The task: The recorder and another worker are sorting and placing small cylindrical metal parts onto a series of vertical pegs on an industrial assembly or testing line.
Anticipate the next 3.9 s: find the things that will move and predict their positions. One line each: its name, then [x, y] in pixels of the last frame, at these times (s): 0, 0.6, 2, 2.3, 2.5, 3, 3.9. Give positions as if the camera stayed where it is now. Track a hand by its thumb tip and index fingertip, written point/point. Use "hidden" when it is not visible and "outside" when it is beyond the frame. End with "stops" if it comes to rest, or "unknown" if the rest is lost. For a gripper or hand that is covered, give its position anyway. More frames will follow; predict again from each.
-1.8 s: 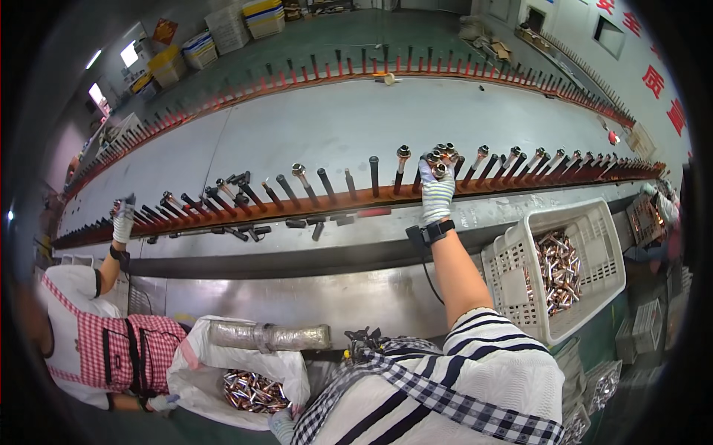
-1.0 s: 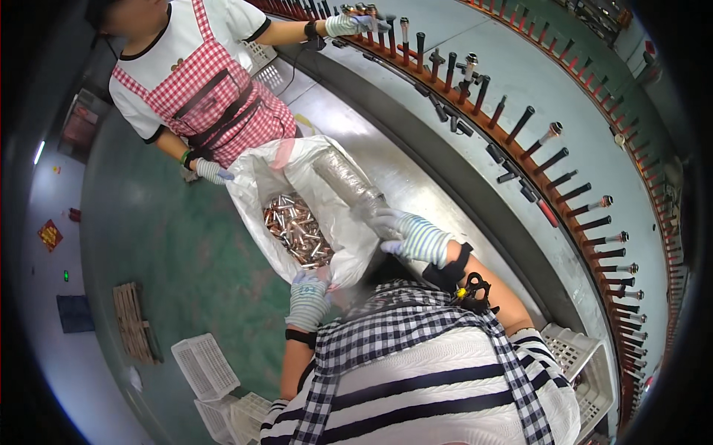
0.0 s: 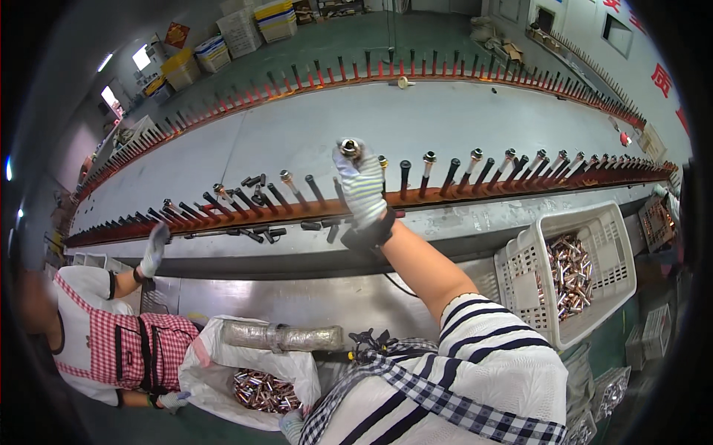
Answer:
white woven sack: [247, 376] [250, 376] [252, 376] [250, 386] [245, 392] [260, 399] [342, 385]
bunch of shiny metal tubes: [350, 149] [411, 149] [481, 173] [466, 155] [397, 187] hidden hidden
left hand: [307, 407]/[303, 410] [307, 407]/[302, 409] [309, 414]/[302, 415] [315, 418]/[309, 417] [317, 415]/[310, 414] [347, 418]/[337, 414] [406, 242]/[393, 223]
right hand: [340, 154]/[343, 147] [394, 147]/[404, 136] [461, 172]/[475, 164] [444, 162]/[455, 142] [383, 201]/[373, 185] [357, 361]/[341, 350] [557, 236]/[564, 212]

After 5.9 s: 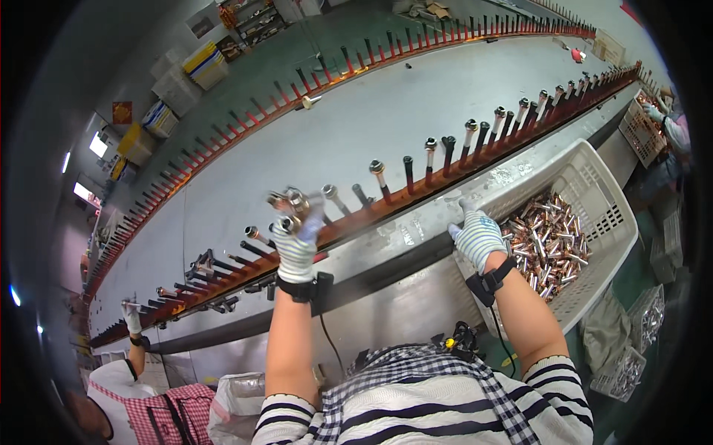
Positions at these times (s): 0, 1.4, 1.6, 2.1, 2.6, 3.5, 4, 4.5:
white woven sack: [236, 409] [236, 409] [236, 409] [236, 409] [236, 409] [236, 409] [260, 421] outside
bunch of shiny metal tubes: [290, 209] [274, 281] [248, 362] hidden hidden hidden hidden hidden
bunch of shiny metal tubes: hidden hidden hidden hidden hidden [284, 184] [332, 185] [385, 151]
left hand: [318, 208]/[314, 198] [293, 284]/[286, 272] [271, 358]/[262, 352] [252, 416]/[251, 415] [304, 228]/[297, 217] [295, 411]/[298, 412] [329, 434]/[307, 431] [343, 436]/[339, 435]
right hand: [456, 226]/[465, 202] [458, 226]/[465, 202] [472, 215]/[477, 196] [484, 198]/[488, 181] [485, 203]/[491, 183] [282, 199]/[284, 190] [322, 189]/[318, 180] [379, 156]/[377, 138]

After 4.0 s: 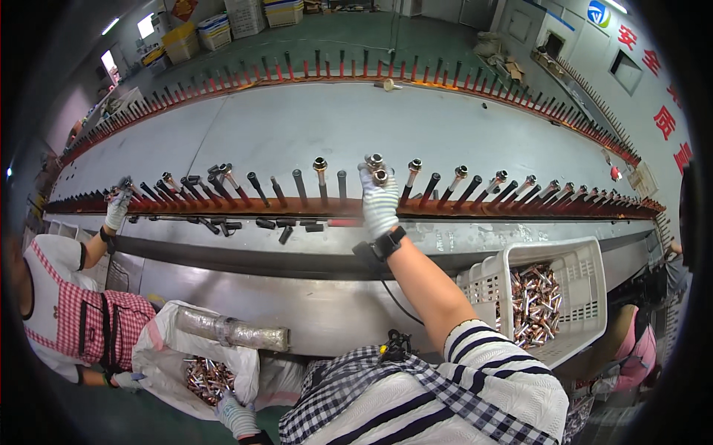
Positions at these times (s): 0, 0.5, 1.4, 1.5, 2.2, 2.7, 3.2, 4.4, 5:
white woven sack: [197, 365] [173, 435] outside outside [132, 400] [158, 371] [158, 355] [163, 357] [168, 361]
bunch of shiny metal tubes: [377, 169] [437, 165] [193, 341] hidden hidden hidden hidden hidden hidden
bunch of shiny metal tubes: hidden hidden hidden hidden hidden [229, 166] [248, 188] [160, 195] hidden
left hand: [251, 403]/[230, 391] [266, 409]/[261, 408] [235, 405]/[234, 402] [235, 407]/[235, 403] [238, 416]/[236, 413] [249, 423]/[237, 415] [252, 423]/[232, 408] [242, 417]/[234, 411] [247, 417]/[239, 410]
right hand: [366, 168]/[366, 158] [431, 166]/[436, 151] [201, 342]/[195, 330] [249, 366]/[244, 362] [247, 333]/[241, 329] [222, 181]/[233, 160] [233, 180]/[245, 161] [156, 185]/[154, 178] [227, 169]/[243, 153]

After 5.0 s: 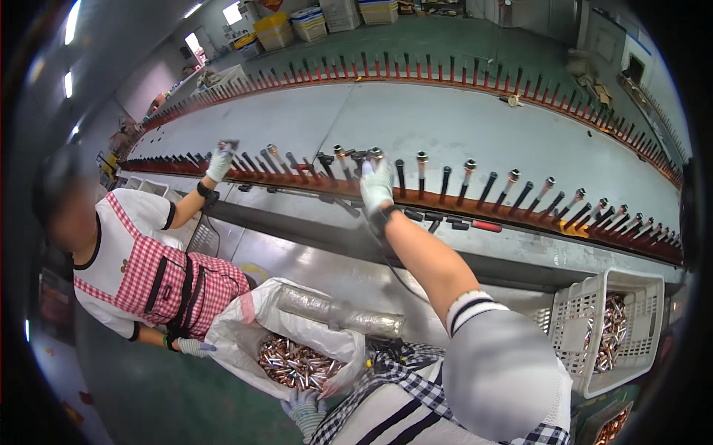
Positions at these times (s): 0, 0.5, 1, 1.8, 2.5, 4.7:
bunch of shiny metal tubes: [375, 157] [408, 169] [295, 315] hidden hidden hidden
bunch of shiny metal tubes: hidden hidden hidden [436, 173] [440, 156] [408, 203]
left hand: [322, 405]/[316, 398] [325, 405]/[319, 399] [323, 406]/[317, 401] [325, 406]/[318, 400] [322, 407]/[316, 401] [307, 400]/[307, 399]
right hand: [359, 164]/[372, 152] [396, 171]/[411, 159] [320, 299]/[310, 272] [424, 175]/[435, 163] [423, 167]/[435, 151] [398, 209]/[397, 196]

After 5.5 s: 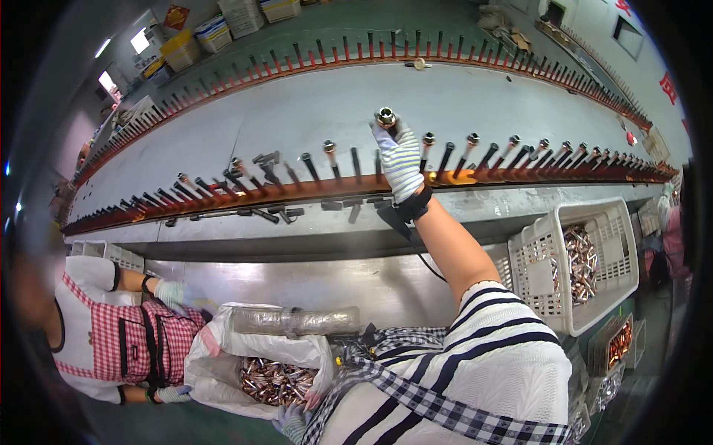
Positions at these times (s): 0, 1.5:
white woven sack: [260, 365] [233, 402]
left hand: [305, 410]/[301, 406] [266, 424]/[263, 413]
right hand: [377, 126]/[378, 118] [277, 389]/[243, 368]

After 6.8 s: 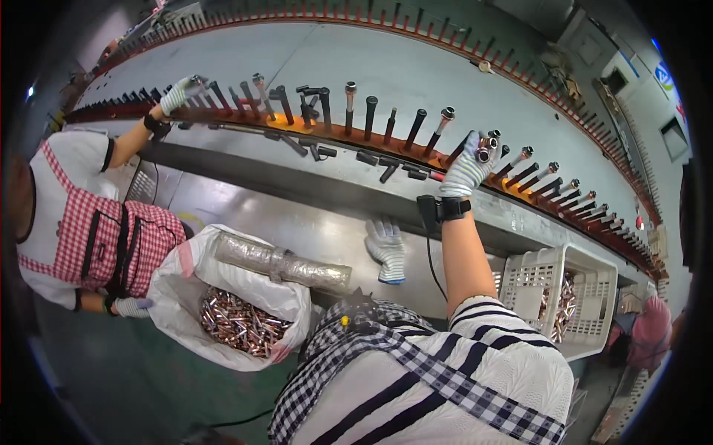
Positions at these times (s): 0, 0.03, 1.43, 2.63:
bunch of shiny metal tubes: [487, 147] [489, 146] [337, 131] hidden
right hand: [475, 133]/[487, 131] [473, 132]/[484, 129] [313, 162]/[309, 141] [433, 100]/[439, 92]

